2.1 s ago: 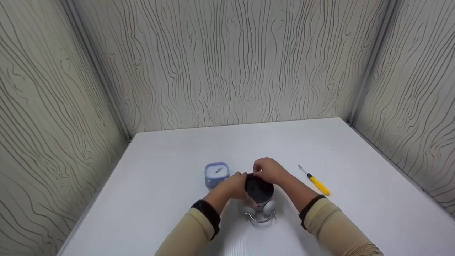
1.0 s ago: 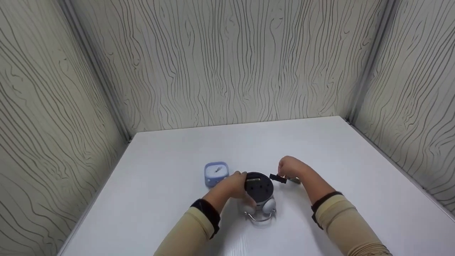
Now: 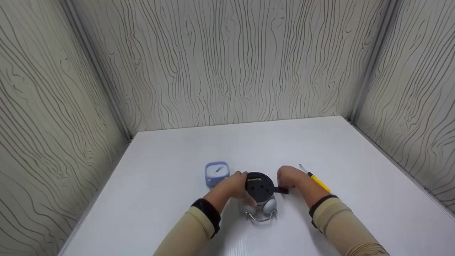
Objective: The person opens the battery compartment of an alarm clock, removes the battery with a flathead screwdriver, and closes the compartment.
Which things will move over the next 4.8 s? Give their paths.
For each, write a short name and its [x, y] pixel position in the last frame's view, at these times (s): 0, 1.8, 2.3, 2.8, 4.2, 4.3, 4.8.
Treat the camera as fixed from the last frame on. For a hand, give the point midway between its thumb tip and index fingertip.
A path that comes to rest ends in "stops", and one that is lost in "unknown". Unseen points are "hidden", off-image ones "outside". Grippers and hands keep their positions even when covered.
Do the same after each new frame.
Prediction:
yellow-handled flathead screwdriver: [316, 180] hidden [314, 178] [311, 172] [283, 167] [281, 167] [274, 168]

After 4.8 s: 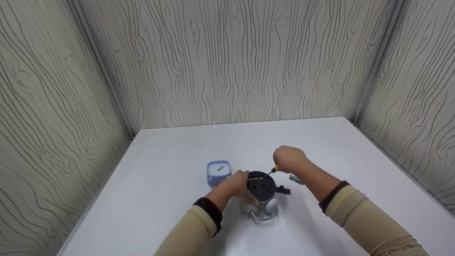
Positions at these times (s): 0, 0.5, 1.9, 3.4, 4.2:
yellow-handled flathead screwdriver: [277, 168] [269, 168] [282, 172] [284, 173] [299, 157]
right hand: [285, 176] [276, 172] [290, 179] [292, 179] [306, 164]

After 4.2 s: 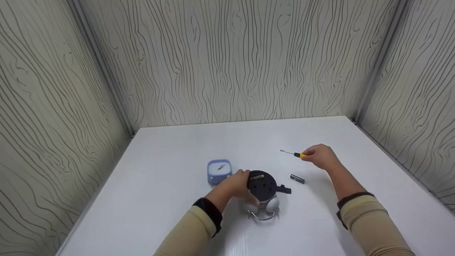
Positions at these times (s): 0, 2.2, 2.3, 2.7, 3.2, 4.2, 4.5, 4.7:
yellow-handled flathead screwdriver: [301, 156] hidden [313, 178] stops

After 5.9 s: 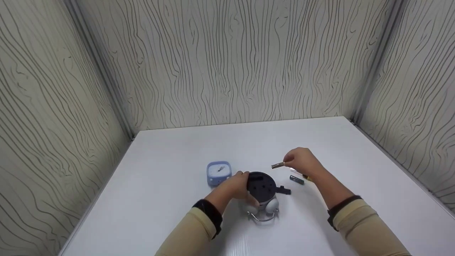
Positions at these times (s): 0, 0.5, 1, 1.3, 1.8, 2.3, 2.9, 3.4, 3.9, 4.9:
gold and black battery: [278, 165] [293, 166] [300, 171] [299, 175] [298, 178] [299, 178] [300, 178] hidden hidden hidden
green and black battery: [296, 180] [296, 180] [296, 180] [296, 180] [296, 181] [293, 185] [291, 191] stops
right hand: [289, 170] [304, 172] [311, 178] [311, 183] [312, 186] [310, 185] [303, 178] [289, 186] [285, 193] [286, 188]

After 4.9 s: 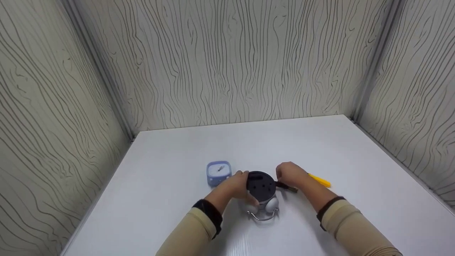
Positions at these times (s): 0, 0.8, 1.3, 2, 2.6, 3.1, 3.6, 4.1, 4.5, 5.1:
black battery cover: [282, 185] [272, 172] [257, 175] stops
green and black battery: [292, 189] [292, 189] [287, 193] [284, 201] [282, 207] stops
right hand: [286, 187] [279, 175] [263, 177] [258, 179] [259, 178] [260, 178] [260, 178] [260, 179] stops

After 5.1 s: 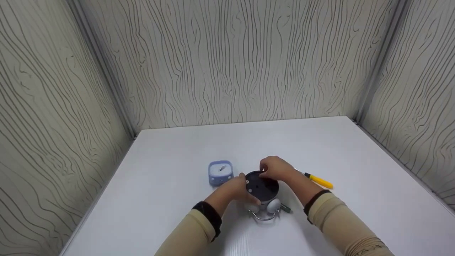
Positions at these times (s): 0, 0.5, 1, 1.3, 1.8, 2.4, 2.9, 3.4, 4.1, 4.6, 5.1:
white twin-bell alarm clock with black back: [262, 191] [262, 191] [262, 191] [262, 192] [263, 192] [262, 192] [260, 194] [259, 189] [258, 173] [258, 162] [259, 160]
black battery cover: [258, 176] [258, 176] [258, 176] [259, 176] [259, 176] [259, 177] [257, 177] [257, 173] [258, 157] [259, 160] hidden
left hand: [256, 194] [263, 194] [263, 195] [263, 195] [264, 196] [261, 192] [256, 204] [253, 198] [251, 171] stops
right hand: [265, 180] [267, 183] [267, 184] [267, 184] [267, 184] [272, 186] [274, 189] [274, 185] [272, 166] [274, 162] [278, 163]

